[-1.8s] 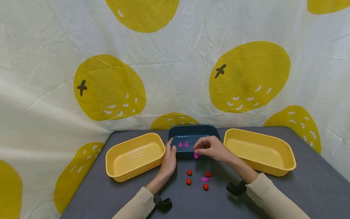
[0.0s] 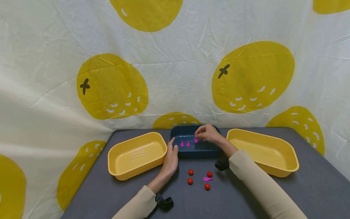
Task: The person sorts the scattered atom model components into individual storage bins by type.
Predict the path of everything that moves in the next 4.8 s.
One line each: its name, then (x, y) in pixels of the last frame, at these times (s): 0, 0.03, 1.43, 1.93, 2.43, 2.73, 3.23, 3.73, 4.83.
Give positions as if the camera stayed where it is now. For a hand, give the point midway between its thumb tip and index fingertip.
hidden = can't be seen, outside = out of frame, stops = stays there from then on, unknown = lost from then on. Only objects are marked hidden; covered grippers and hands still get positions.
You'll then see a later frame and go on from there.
right hand: (199, 136) (199, 136) (198, 141) (198, 142) (198, 142) (198, 142) (198, 142) (199, 141) (206, 141)

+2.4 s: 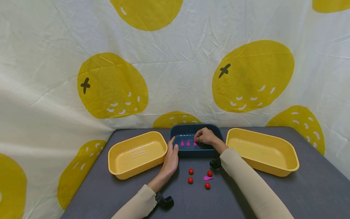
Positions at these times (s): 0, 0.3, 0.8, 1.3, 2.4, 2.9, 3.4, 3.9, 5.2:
right hand: (198, 142) (198, 142) (198, 142) (199, 141) (206, 141) (210, 152) (214, 170) (215, 179) (214, 182)

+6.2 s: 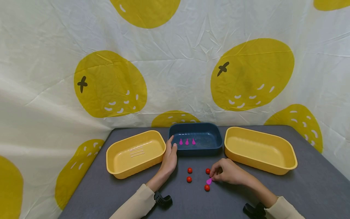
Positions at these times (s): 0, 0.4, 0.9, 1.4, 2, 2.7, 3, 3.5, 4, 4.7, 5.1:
pink teardrop-shaped model piece: (209, 181) (209, 180) (210, 178) (212, 174) (213, 171) (213, 168) (213, 166) (212, 164) (209, 155) (208, 142) (206, 138)
right hand: (215, 180) (216, 180) (217, 178) (217, 173) (217, 167) (217, 164) (217, 162) (216, 160) (213, 151) (211, 138) (209, 135)

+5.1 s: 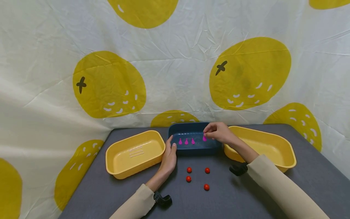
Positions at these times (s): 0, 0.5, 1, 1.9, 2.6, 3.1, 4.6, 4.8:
right hand: (208, 135) (207, 133) (205, 133) (203, 136) stops

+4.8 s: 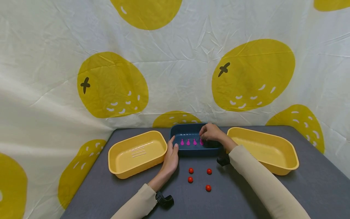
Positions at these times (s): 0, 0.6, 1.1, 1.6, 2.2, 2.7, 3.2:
right hand: (204, 137) (213, 137) (235, 134) (261, 134) (282, 134) (291, 134) (288, 137)

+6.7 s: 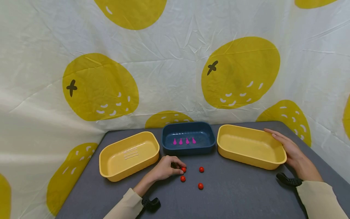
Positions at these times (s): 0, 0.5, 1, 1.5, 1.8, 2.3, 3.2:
small red atom ball: (184, 170) (184, 168) (184, 164) (190, 156) (198, 149) (212, 142) (232, 136)
left hand: (189, 171) (188, 169) (188, 166) (194, 157) (203, 150) (217, 143) (238, 136)

